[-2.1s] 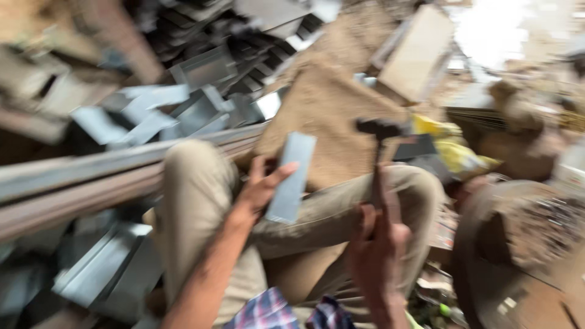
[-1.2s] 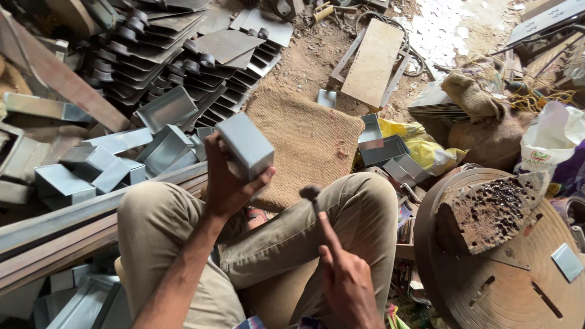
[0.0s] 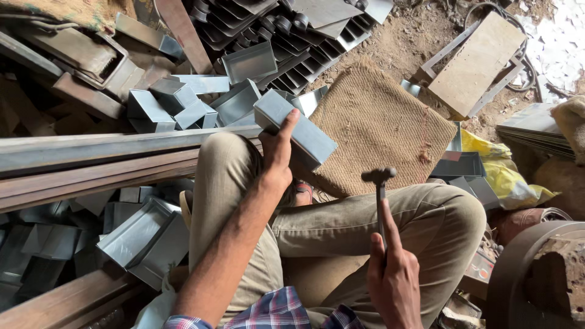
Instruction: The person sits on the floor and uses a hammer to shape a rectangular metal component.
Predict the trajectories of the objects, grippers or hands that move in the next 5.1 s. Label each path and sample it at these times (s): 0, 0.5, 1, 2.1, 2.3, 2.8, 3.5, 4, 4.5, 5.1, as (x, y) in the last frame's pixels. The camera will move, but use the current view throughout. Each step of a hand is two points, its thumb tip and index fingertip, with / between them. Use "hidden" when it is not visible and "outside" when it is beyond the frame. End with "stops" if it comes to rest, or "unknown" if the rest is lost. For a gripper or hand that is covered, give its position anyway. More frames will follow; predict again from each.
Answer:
rectangular sheet metal box: (295, 130) (288, 131) (285, 128) (286, 128) (286, 127) (287, 127) (285, 127) (289, 126) (351, 166) (399, 222)
ball-peen hammer: (380, 195) (345, 180) (422, 200) (404, 200) (405, 200) (404, 199) (402, 198) (401, 200) (423, 202) (455, 207)
left hand: (293, 113)/(288, 115) (291, 114)/(283, 113) (289, 114)/(274, 116) (284, 111)/(284, 111) (282, 111)/(282, 111) (284, 111)/(283, 111) (281, 110)/(271, 116) (288, 114)/(279, 117) (358, 188)/(360, 157) (392, 216)/(414, 213)
right hand: (375, 234)/(388, 200) (342, 228)/(356, 189) (410, 241)/(433, 206) (397, 240)/(414, 208) (399, 239)/(414, 207) (397, 239)/(415, 206) (396, 238)/(415, 206) (392, 239)/(417, 207) (412, 242)/(413, 219) (417, 255)/(435, 216)

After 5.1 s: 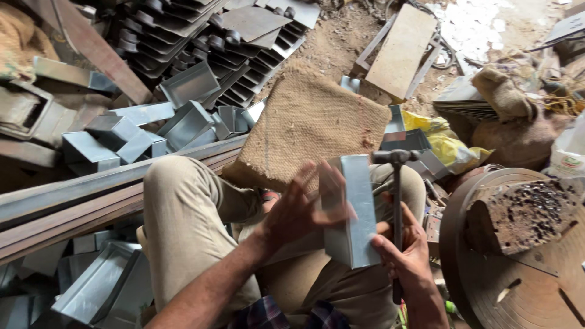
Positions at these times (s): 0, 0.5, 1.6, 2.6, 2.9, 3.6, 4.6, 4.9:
rectangular sheet metal box: (350, 210) (318, 189) (290, 139) stops
ball-peen hammer: (397, 185) (371, 177) (361, 157) (336, 155) (342, 165) (334, 155) (377, 150) (345, 151)
left hand: (343, 205)/(354, 198) (329, 202)/(308, 149) (307, 170)/(264, 115) (306, 170)/(264, 112) (305, 169)/(262, 114) (305, 169)/(260, 114) (305, 171)/(266, 116) (301, 173)/(263, 114)
right hand: (372, 237)/(383, 197) (339, 231)/(360, 188) (357, 217)/(364, 170) (335, 202)/(341, 158) (339, 216)/(347, 170) (334, 206)/(341, 161) (355, 211)/(381, 166) (346, 209)/(353, 163)

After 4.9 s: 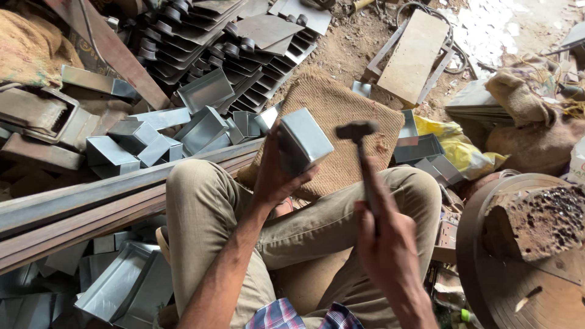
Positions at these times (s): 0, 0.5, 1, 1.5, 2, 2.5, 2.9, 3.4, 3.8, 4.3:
ball-peen hammer: (361, 153) (376, 144) (348, 152) (451, 137) (473, 159) (413, 145) (354, 145) (381, 110) (390, 83) (388, 82)
right hand: (363, 209)/(369, 164) (369, 208)/(376, 157) (351, 203)/(358, 156) (404, 200)/(437, 162) (417, 219)/(473, 191) (397, 207)/(431, 168) (356, 196)/(361, 153) (373, 171)/(376, 125) (379, 151)/(399, 105) (363, 153)/(380, 108)

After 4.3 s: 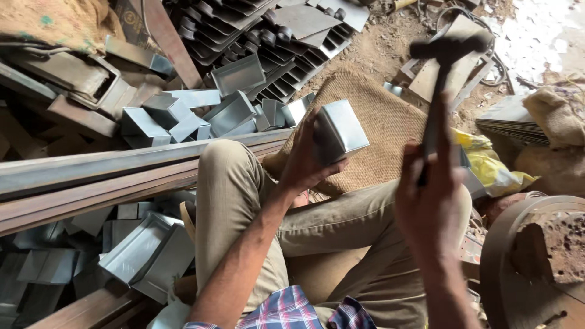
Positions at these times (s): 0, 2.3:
rectangular sheet metal box: (340, 133) (369, 128)
left hand: (350, 165)/(315, 108) (373, 159)/(344, 105)

